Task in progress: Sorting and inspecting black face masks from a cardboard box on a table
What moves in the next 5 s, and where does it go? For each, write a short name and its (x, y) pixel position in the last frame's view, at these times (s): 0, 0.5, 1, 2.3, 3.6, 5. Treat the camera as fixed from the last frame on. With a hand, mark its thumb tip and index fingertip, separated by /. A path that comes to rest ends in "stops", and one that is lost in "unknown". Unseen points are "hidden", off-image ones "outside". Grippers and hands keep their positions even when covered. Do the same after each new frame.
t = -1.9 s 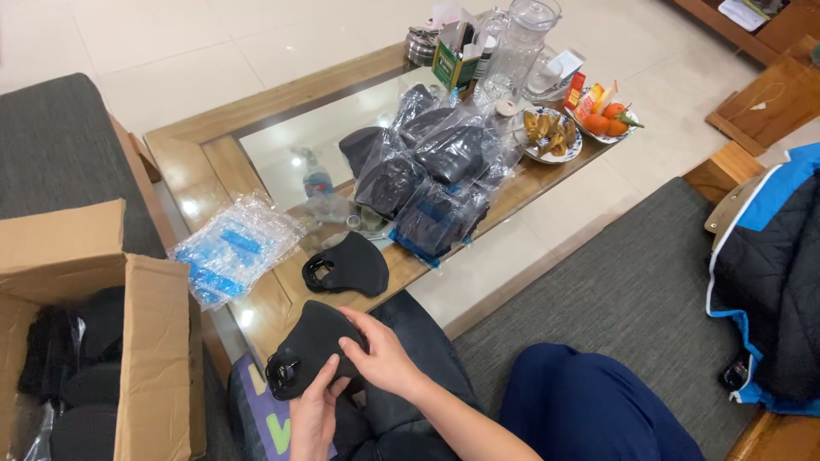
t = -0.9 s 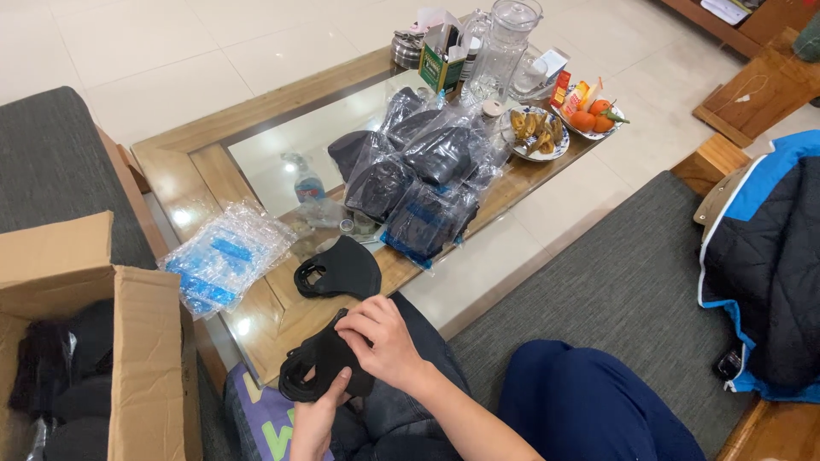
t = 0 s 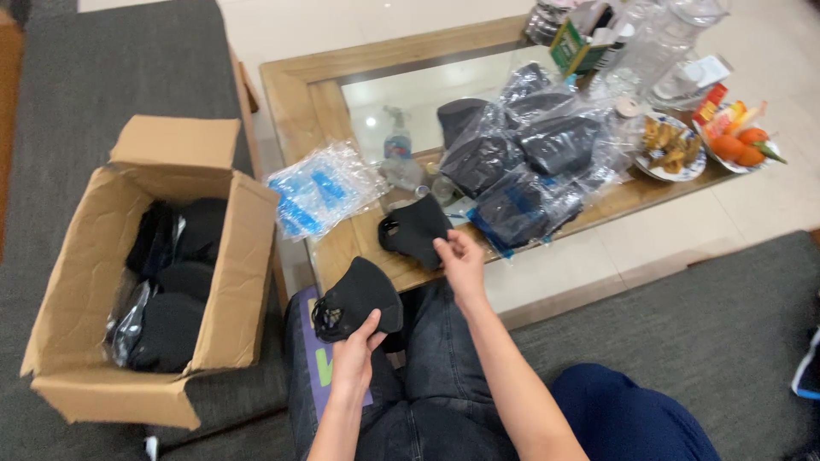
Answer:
stack of black face masks: (359, 301) (370, 300) (379, 301) (385, 288) (364, 304) (384, 301)
black face mask: (418, 230) (418, 229) (418, 227) (421, 211) hidden hidden
black face mask: hidden hidden hidden (398, 264) (411, 236) (421, 236)
left hand: (378, 315)/(366, 303) (391, 310)/(371, 304) (395, 317)/(386, 302) (405, 296)/(394, 283) (382, 306)/(371, 304) (406, 311)/(378, 300)
right hand: (438, 240)/(442, 234) (443, 236)/(448, 223) (440, 235)/(451, 216) (433, 243)/(422, 236) (429, 255)/(428, 246) (410, 266)/(401, 253)

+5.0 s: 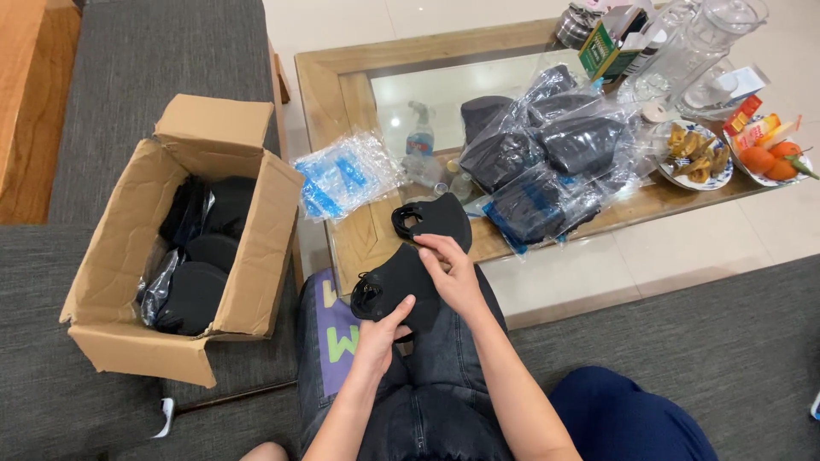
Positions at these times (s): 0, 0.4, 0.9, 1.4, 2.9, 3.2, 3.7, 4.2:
stack of black face masks: (396, 284) (396, 295) (381, 290) (373, 284) (397, 287) (396, 289) (400, 295) (405, 302)
black face mask: hidden (400, 290) (385, 277) (433, 219) (443, 221) stops
left hand: (416, 296)/(390, 285) (419, 300)/(396, 288) (407, 291)/(388, 282) (393, 292)/(377, 284) (410, 303)/(401, 286) (412, 307)/(399, 285) (415, 312)/(403, 289) (420, 317)/(407, 293)
right hand: (423, 252)/(416, 238) (419, 263)/(419, 257) (415, 290)/(413, 285) (450, 238)/(450, 233) (425, 293)/(429, 262) (431, 285)/(436, 255) (427, 272)/(423, 252) (429, 268)/(426, 268)

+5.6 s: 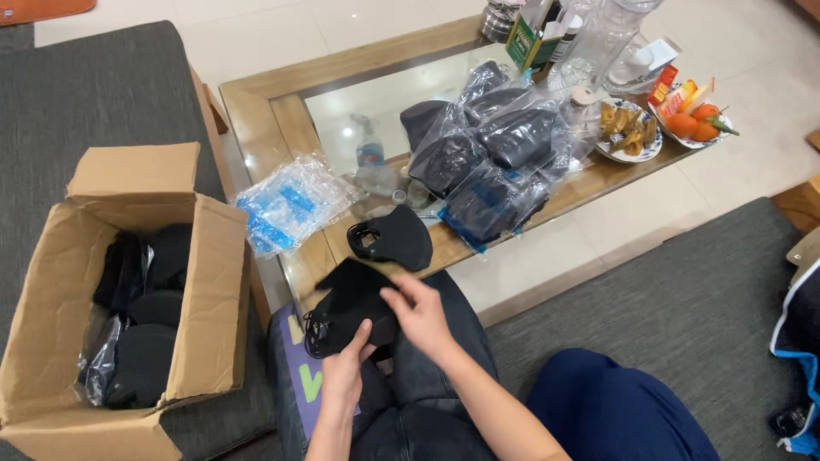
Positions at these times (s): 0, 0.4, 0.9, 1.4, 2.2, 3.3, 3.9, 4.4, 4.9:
stack of black face masks: (346, 320) (341, 314) (346, 315) (347, 313) (369, 318) (348, 311) (340, 325) (337, 315) (344, 315)
black face mask: (352, 295) (392, 234) (392, 235) (399, 235) (399, 235) (399, 235) (399, 235) hidden hidden
black face mask: hidden hidden hidden hidden (374, 313) (343, 319) (352, 282) (393, 234) (394, 234)
left hand: (367, 324)/(353, 310) (360, 323)/(343, 308) (365, 324)/(348, 310) (368, 323)/(351, 309) (386, 332)/(371, 308) (368, 326)/(355, 310) (358, 326)/(351, 322) stops
right hand: (383, 292)/(383, 284) (412, 241)/(416, 238) (413, 246)/(421, 226) (381, 300)/(385, 273) (388, 295)/(383, 268) (380, 317)/(376, 310) (386, 282)/(387, 276) (416, 246)/(422, 229) (416, 250)/(419, 233)

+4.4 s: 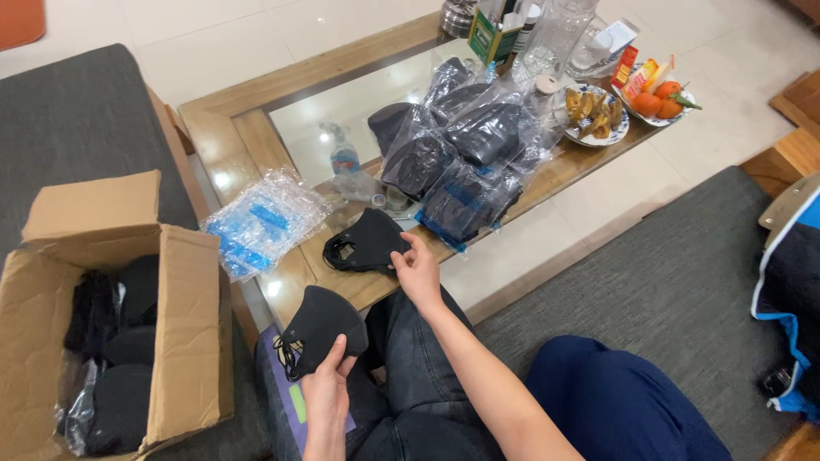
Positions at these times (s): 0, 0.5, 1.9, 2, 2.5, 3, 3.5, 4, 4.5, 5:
stack of black face masks: (320, 330) (328, 329) (349, 331) (349, 330) (327, 326) (324, 335) (326, 331) (333, 330) (332, 329) (341, 330)
black face mask: hidden hidden hidden (353, 327) (321, 333) (329, 303) (368, 243) stops
left hand: (342, 338)/(333, 333) (347, 338)/(340, 333) (369, 338)/(351, 322) (370, 339)/(352, 324) (346, 333)/(328, 323) (344, 337)/(324, 322) (345, 339)/(329, 327) (351, 340)/(331, 325) (348, 336)/(332, 325) (355, 337)/(346, 328)
right hand: (394, 252)/(399, 234) (395, 256)/(396, 238) (356, 303)/(348, 278) (359, 302)/(352, 286) (353, 325)/(350, 310) (361, 296)/(362, 289) (395, 253)/(397, 243) (396, 257)/(396, 239) (386, 271)/(384, 256) (363, 318)/(356, 295)

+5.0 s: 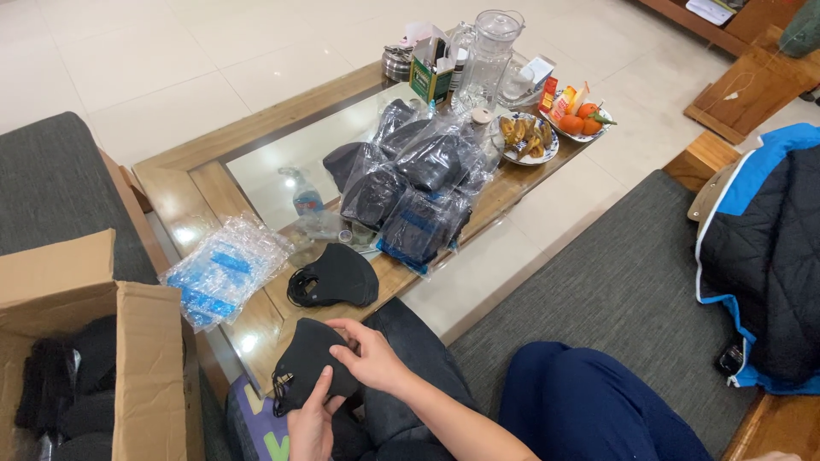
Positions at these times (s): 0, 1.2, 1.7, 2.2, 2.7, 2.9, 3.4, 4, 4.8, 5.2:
stack of black face masks: (314, 365) (322, 374) (294, 368) (299, 371) (293, 374) (298, 375) (305, 370) (304, 366) (322, 367) (323, 372)
black face mask: hidden (325, 369) (288, 371) (295, 366) (331, 279) stops
left hand: (329, 370)/(320, 363) (345, 379)/(334, 366) (311, 371)/(310, 377) (322, 376)/(303, 366) (314, 379)/(307, 377) (316, 380)/(310, 379) (324, 377)/(315, 373) (323, 374)/(312, 368) (339, 377)/(323, 364) (344, 379)/(330, 367)
right hand: (334, 349)/(324, 327) (335, 345)/(330, 341) (325, 370)/(319, 353) (329, 350)/(325, 341) (355, 282)/(359, 277) (358, 283)/(362, 273) (356, 285)/(358, 268) (357, 285)/(359, 270) (330, 337)/(320, 308) (329, 338)/(329, 330)

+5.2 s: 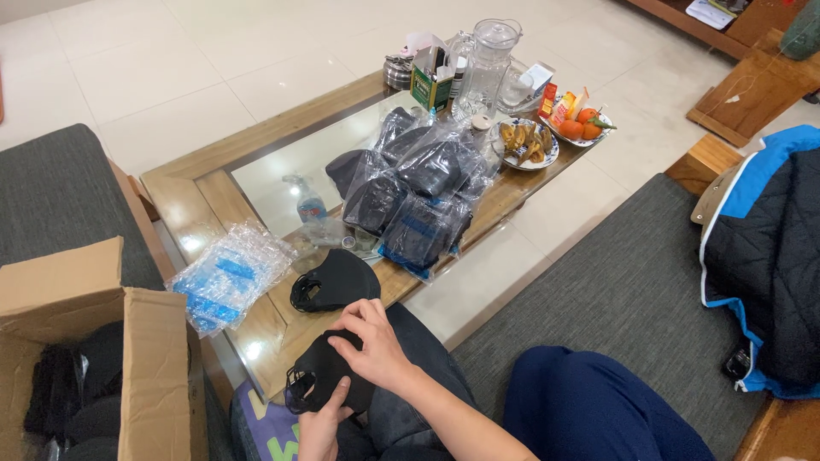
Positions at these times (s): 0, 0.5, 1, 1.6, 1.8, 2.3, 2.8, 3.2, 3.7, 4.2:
stack of black face masks: (327, 374) (304, 369) (308, 373) (296, 375) (300, 374) (305, 374) (311, 369) (314, 366) (327, 369) (323, 376)
black face mask: (329, 369) (297, 367) (303, 356) (329, 281) (332, 282) stops
left hand: (347, 381)/(333, 369) (319, 373)/(310, 373) (326, 377)/(304, 368) (314, 381)/(298, 376) (317, 381)/(301, 375) (321, 380)/(313, 376) (327, 378)/(300, 367) (326, 375)/(309, 363) (345, 379)/(327, 364) (344, 380)/(327, 367)
right hand: (331, 340)/(332, 332) (330, 362)/(324, 345) (335, 349)/(340, 350) (357, 287)/(361, 274) (361, 288)/(364, 271) (361, 291)/(361, 268) (356, 290)/(357, 271) (331, 349)/(320, 325) (331, 334)/(321, 313) (327, 340)/(324, 341)

